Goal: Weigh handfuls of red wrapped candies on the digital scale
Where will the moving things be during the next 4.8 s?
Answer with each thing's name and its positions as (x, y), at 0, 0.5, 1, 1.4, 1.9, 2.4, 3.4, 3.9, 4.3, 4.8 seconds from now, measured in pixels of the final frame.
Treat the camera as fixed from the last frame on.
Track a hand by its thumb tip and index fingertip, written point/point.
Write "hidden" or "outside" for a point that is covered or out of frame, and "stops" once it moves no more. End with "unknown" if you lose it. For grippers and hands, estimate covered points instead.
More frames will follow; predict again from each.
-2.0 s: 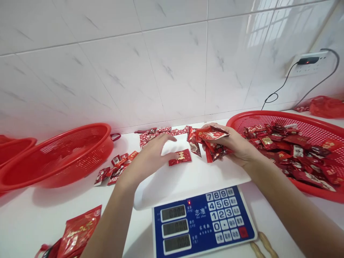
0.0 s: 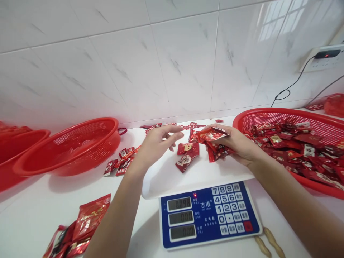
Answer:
handful of red wrapped candies: (214, 143) (217, 143) (215, 146) (218, 145) (216, 144) (208, 147) (217, 148) (222, 137) (214, 146) (215, 150)
red candy with white lettering: hidden (184, 139) (186, 140) (187, 139) (179, 150) hidden hidden hidden hidden hidden
red and white patterned candy: hidden hidden hidden hidden hidden hidden (191, 138) (188, 139) (187, 143) (184, 149)
orange-red wrapped candy: hidden hidden hidden hidden hidden hidden hidden hidden (201, 137) (193, 138)
left hand: (188, 137)/(187, 136) (178, 135)/(178, 129) (179, 139)/(181, 135) (182, 138)/(182, 134) (173, 148)/(177, 149) (203, 148)/(200, 139) (194, 138)/(183, 143) (183, 136)/(178, 140) (198, 139)/(196, 140) (188, 138)/(188, 139)
right hand: (201, 142)/(201, 134) (205, 144)/(202, 132) (202, 144)/(203, 139) (203, 143)/(204, 138) (208, 141)/(203, 133) (205, 149)/(198, 141) (197, 147)/(204, 143) (206, 131)/(206, 129) (198, 140)/(202, 132) (198, 146)/(207, 143)

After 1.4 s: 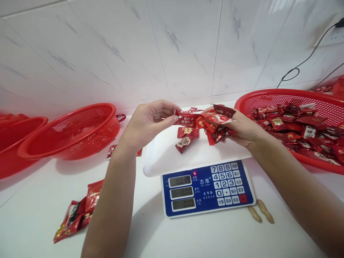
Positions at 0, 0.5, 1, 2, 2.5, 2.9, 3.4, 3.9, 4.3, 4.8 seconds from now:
handful of red wrapped candies: (217, 124) (216, 124) (207, 128) (216, 129) (222, 118) (213, 125) (214, 129) (217, 132) (212, 127) (209, 145)
red candy with white lettering: (186, 120) (177, 132) hidden hidden hidden hidden hidden hidden hidden hidden
red and white patterned candy: hidden hidden hidden (190, 119) (187, 121) (185, 125) (183, 131) stops
orange-red wrapped candy: hidden hidden hidden hidden hidden (200, 117) (192, 118) (190, 119) (179, 120) hidden
left hand: (180, 118)/(181, 114) (172, 129)/(175, 132) (202, 129)/(199, 120) (193, 117)/(182, 124) (182, 118)/(176, 122) (197, 119)/(195, 121) (187, 118)/(186, 120) (171, 115)/(180, 125) (171, 117)/(173, 122) (194, 122)/(200, 124)
right hand: (202, 122)/(204, 119) (208, 122)/(203, 113) (204, 130)/(198, 121) (196, 127)/(203, 124) (206, 110)/(206, 110) (197, 119)/(201, 113) (197, 125)/(206, 123) (197, 128)/(197, 125) (196, 118)/(193, 118) (191, 137)/(190, 134)

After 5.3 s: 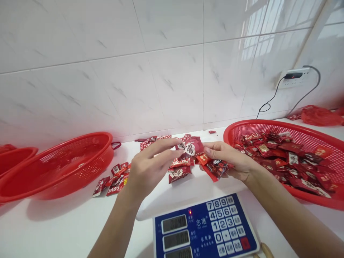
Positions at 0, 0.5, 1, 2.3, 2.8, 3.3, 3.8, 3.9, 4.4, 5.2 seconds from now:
handful of red wrapped candies: (214, 166) (206, 171) (210, 170) (202, 163) (205, 158) (210, 166) (211, 168) (210, 168) (212, 155) (202, 171)
maroon candy with white circle: (190, 147) (189, 156) (190, 158) hidden hidden (191, 168) stops
small dark wrapped candy: hidden hidden hidden hidden (195, 162) (188, 153) (190, 156) (190, 155) (177, 165) (176, 166)
left hand: (175, 151)/(181, 158) (188, 155)/(186, 159) (189, 158)/(189, 167) (201, 167)/(195, 165) (190, 162)/(189, 153) (174, 151)/(181, 162) (179, 156)/(185, 166) (176, 153)/(185, 161) (173, 165)/(173, 163) (197, 165)/(194, 158)
right hand: (197, 151)/(196, 159) (189, 156)/(192, 161) (190, 164)/(196, 163) (190, 151)/(190, 148) (194, 145)/(193, 143) (194, 152)/(197, 167) (191, 164)/(201, 164) (191, 162)/(199, 164) (198, 139)/(200, 147) (186, 160)/(193, 158)

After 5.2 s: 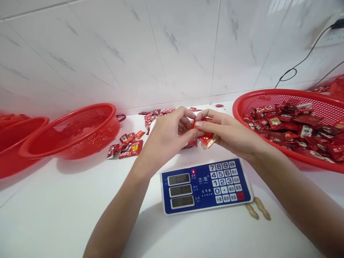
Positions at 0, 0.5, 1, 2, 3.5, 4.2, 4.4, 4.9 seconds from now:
handful of red wrapped candies: (207, 134) (220, 117) (211, 125) (228, 128) (215, 116) (209, 121) (210, 121) (228, 102)
orange-red candy with gold lettering: hidden hidden (204, 120) (204, 120) (187, 133) stops
left hand: (201, 129)/(198, 123) (187, 118)/(186, 112) (186, 119)/(184, 115) (200, 126)/(195, 116) (180, 123)/(180, 118) (204, 124)/(198, 123) (206, 124)/(200, 126) (192, 116)/(189, 117)
right hand: (191, 122)/(198, 122) (207, 110)/(208, 107) (196, 124)/(200, 118) (197, 128)/(204, 134) (207, 112)/(202, 107) (201, 120)/(197, 109) (200, 120)/(201, 108) (225, 100)/(223, 87)

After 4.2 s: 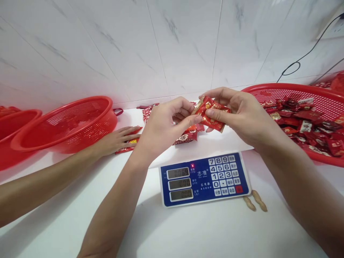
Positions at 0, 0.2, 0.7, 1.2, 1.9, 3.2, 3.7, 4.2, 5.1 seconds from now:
handful of red wrapped candies: (211, 113) (211, 114) (231, 93) hidden hidden hidden hidden hidden hidden
dark red candy with cream label: (185, 138) (185, 138) (185, 138) (185, 138) (189, 130) hidden hidden hidden (62, 206)
orange-red candy with gold lettering: (187, 126) (187, 126) (187, 126) (187, 126) hidden hidden hidden (74, 178) (74, 178)
handful of red candy packets: hidden hidden hidden hidden hidden hidden (292, 113) (305, 94) (204, 118)
left hand: (205, 116)/(199, 116) (207, 117)/(200, 119) (192, 107)/(189, 109) (181, 133)/(177, 108) (199, 142)/(197, 106) unknown
right hand: (202, 113)/(198, 101) (201, 112)/(202, 99) (228, 90)/(227, 77) (213, 123)/(210, 98) (194, 139)/(189, 126) (276, 146)/(260, 127) (286, 118)/(278, 117) (294, 98)/(287, 98) (190, 111)/(192, 108)

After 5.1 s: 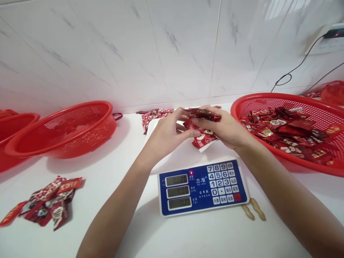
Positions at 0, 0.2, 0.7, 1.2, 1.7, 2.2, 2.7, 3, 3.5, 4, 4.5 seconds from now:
handful of red candy packets: (203, 125) (204, 126) (216, 109) (218, 111) (209, 134) (227, 103) (224, 108) (222, 109) (216, 117) (215, 119) (211, 128)
small red candy with white label: hidden hidden (181, 121) (184, 129) (186, 135) (186, 135) (186, 135) hidden hidden hidden hidden
dark red floral packet: (203, 113) (204, 114) (220, 93) (220, 96) (209, 118) (182, 111) (183, 121) (181, 127) (182, 141) stops
left hand: (200, 132)/(196, 119) (199, 131)/(193, 117) (182, 123)/(183, 117) (178, 129)/(181, 127) (195, 126)/(194, 106) (181, 111)/(179, 111) (179, 120)/(181, 118) (177, 126)/(180, 123) (180, 118)/(177, 112) (182, 116)/(180, 114) (190, 120)/(187, 123)
right hand: (190, 120)/(191, 116) (191, 123)/(193, 115) (205, 106)/(207, 100) (207, 105)/(206, 98) (193, 126)/(190, 121) (223, 85)/(219, 90) (215, 99)/(213, 89) (214, 101)/(213, 90) (202, 109)/(206, 104) (201, 112)/(206, 108) (195, 129)/(197, 123)

